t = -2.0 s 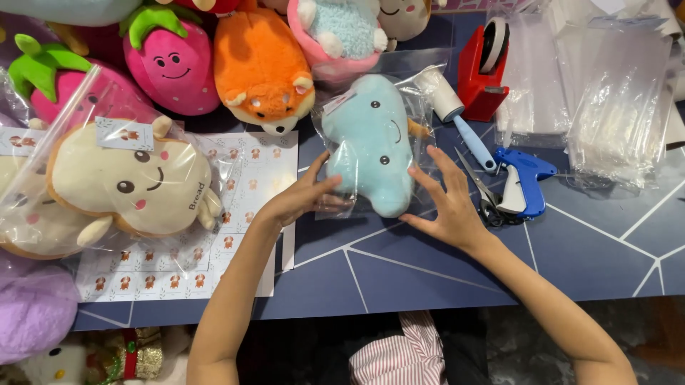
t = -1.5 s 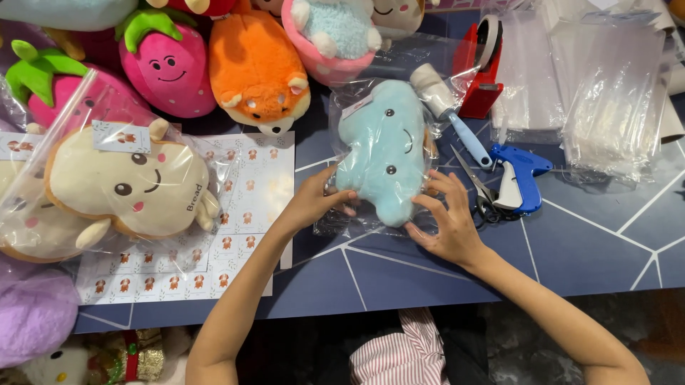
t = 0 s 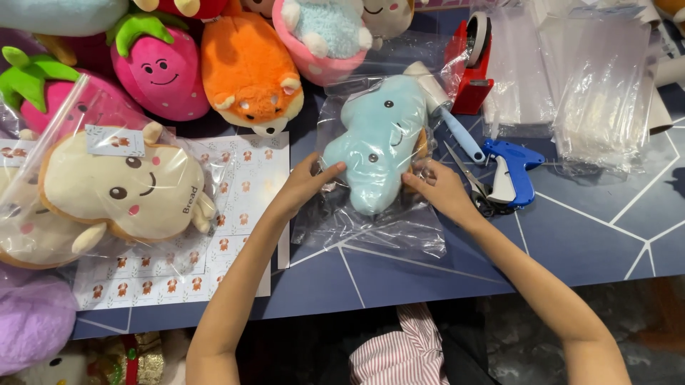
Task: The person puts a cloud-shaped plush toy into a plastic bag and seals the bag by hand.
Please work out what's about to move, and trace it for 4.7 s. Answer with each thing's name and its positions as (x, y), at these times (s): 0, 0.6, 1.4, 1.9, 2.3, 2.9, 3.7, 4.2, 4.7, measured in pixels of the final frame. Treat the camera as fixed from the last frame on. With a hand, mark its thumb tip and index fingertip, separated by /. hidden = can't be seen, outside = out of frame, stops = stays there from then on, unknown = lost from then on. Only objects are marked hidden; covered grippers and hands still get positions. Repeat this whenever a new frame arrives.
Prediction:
small light blue cloud plush toy: (380, 142) (374, 152) (387, 168) (381, 164) (377, 162) (378, 140) stops
clear plastic zip bag: (380, 163) (383, 171) (399, 189) (399, 190) (396, 188) (399, 184) (407, 189) stops
left hand: (354, 160)/(334, 158) (366, 200)/(343, 161) (356, 209)/(339, 144) (360, 178)/(331, 138) (370, 210)/(329, 136) (369, 210)/(338, 138) (354, 177)/(325, 114) (354, 143)/(332, 99) (348, 145)/(310, 112)
right hand: (403, 175)/(412, 167) (411, 175)/(416, 182) (396, 206)/(423, 167) (406, 185)/(419, 152) (400, 237)/(406, 167) (409, 220)/(418, 163) (400, 170)/(415, 122) (398, 170)/(404, 124) (437, 146)/(440, 124)

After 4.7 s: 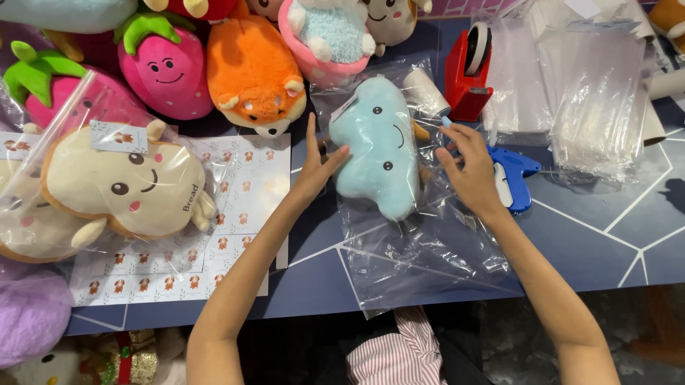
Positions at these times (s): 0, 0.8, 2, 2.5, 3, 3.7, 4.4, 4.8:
small light blue cloud plush toy: (377, 144) (378, 143) (393, 154) (400, 205) (401, 215) (395, 174) (393, 83) (393, 82)
clear plastic zip bag: (405, 190) (401, 189) (391, 164) (398, 211) (395, 208) (383, 145) (372, 36) (376, 46)
left hand: (349, 146)/(312, 114) (375, 177)/(321, 129) (348, 226)/(350, 252) (332, 196)/(337, 191) (316, 178)/(318, 191) (297, 119)/(307, 82) (332, 112)/(299, 32) (348, 93)/(344, 88)
right hand: (436, 150)/(440, 128) (450, 159)/(439, 143) (413, 105)/(405, 97) (410, 160)/(409, 155) (404, 120)/(405, 124) (466, 59)/(469, 42) outside (437, 76)/(435, 41)

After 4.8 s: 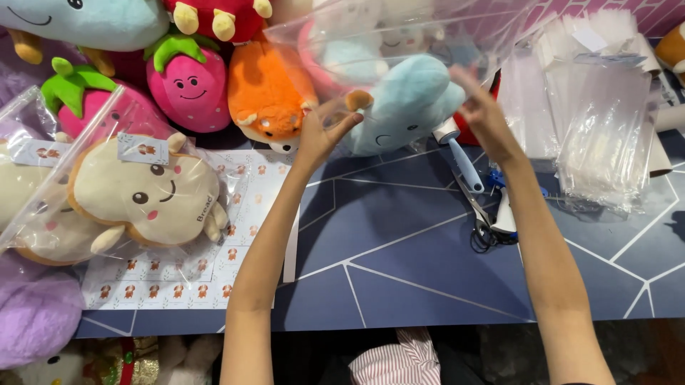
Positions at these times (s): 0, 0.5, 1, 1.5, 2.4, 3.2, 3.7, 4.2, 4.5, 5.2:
small light blue cloud plush toy: (405, 107) (410, 90) (402, 102) (398, 118) (404, 137) (401, 138) (400, 140) (402, 137) (393, 129) (405, 128)
clear plastic zip bag: (391, 73) (399, 85) (381, 91) (382, 97) (403, 106) (401, 105) (401, 103) (404, 99) (401, 91) (393, 94)
left hand: (361, 116)/(357, 110) (366, 148)/(346, 97) (367, 167)/(354, 121) (339, 113)/(342, 90) (314, 91)/(307, 86) (301, 153)/(301, 129) (312, 33)/(318, 45) (288, 21)/(298, 21) (281, 13)/(289, 10) (262, 68)/(291, 42)
right hand: (448, 104)/(446, 70) (448, 96)/(458, 74) (425, 106)/(450, 77) (440, 119)/(435, 83) (499, 78)/(487, 80) (495, 76)/(479, 82) (536, 46)/(512, 55) (554, 13)/(536, 27) (546, 3)/(530, 26) outside/(513, 6)

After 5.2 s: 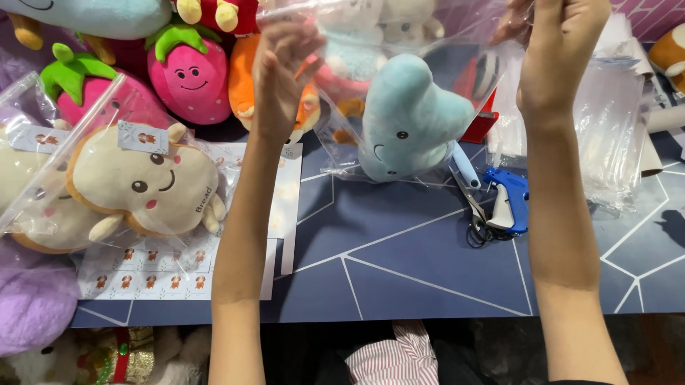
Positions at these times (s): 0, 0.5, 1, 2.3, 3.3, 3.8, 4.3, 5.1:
small light blue cloud plush toy: (409, 120) (400, 121) (406, 125) (408, 121) (361, 143) (399, 126) (391, 118) (393, 118)
clear plastic zip bag: (398, 86) (381, 92) (392, 97) (416, 90) (446, 74) (440, 75) (401, 76) (405, 83)
left hand: (271, 56)/(299, 33) (341, 121)/(340, 65) (382, 124)/(340, 49) (329, 20)/(349, 17) (464, 81)/(456, 51) (351, 89)/(344, 5) outside (345, 69)/(350, 45)
right hand: outside/(516, 3) outside/(486, 9) (505, 63)/(462, 36) (555, 8)/(537, 14) (469, 56)/(472, 64) (520, 96)/(568, 73) (511, 25)/(494, 26) (523, 18)/(533, 23)

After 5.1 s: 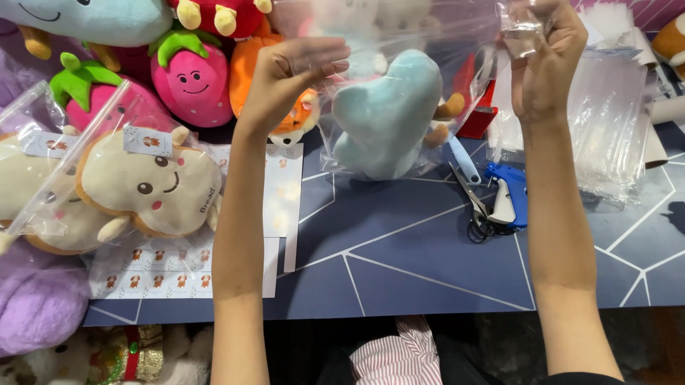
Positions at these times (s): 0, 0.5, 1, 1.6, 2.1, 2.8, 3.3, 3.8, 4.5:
small light blue cloud plush toy: (387, 115) (386, 110) (381, 107) (383, 112) (375, 113) stops
clear plastic zip bag: (398, 80) (416, 92) (413, 89) (401, 76) (395, 70) (401, 74) (400, 82) (404, 81) (398, 81)
left hand: (338, 69)/(343, 45) (311, 95)/(327, 56) (335, 72)/(328, 26) (301, 19)/(314, 14) outside/(262, 4) (295, 7)/outside (306, 33)/(299, 3) (309, 29)/outside (294, 23)/outside
right hand: (514, 12)/(524, 17) (518, 5)/(520, 5) (517, 8)/(516, 2) outside outside (637, 13)/outside (524, 45)/(508, 45) (518, 46)/(508, 42) (504, 49)/(501, 39)

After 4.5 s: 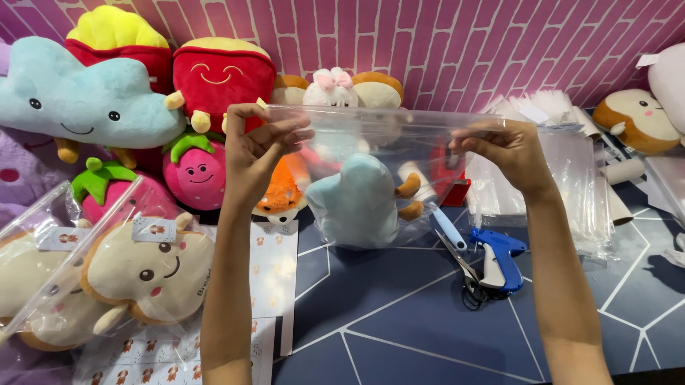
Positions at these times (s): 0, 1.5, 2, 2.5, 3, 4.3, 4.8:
small light blue cloud plush toy: (355, 201) (373, 196) (367, 199) (367, 201) (368, 198) (364, 195) (362, 198)
clear plastic zip bag: (375, 171) (388, 181) (386, 184) (388, 184) (391, 182) (387, 177) (384, 179)
left hand: (287, 133)/(267, 112) (320, 147)/(318, 144) (317, 138)/(316, 135) (315, 142)/(315, 141) (317, 142)/(317, 138) (318, 148)/(304, 126) (311, 148)/(296, 129)
right hand: (457, 143)/(454, 136) (478, 137)/(484, 144) (485, 154)/(483, 150) (495, 146)/(515, 136) (543, 139)/(488, 137) (487, 134)/(484, 132) (488, 126)/(498, 105)

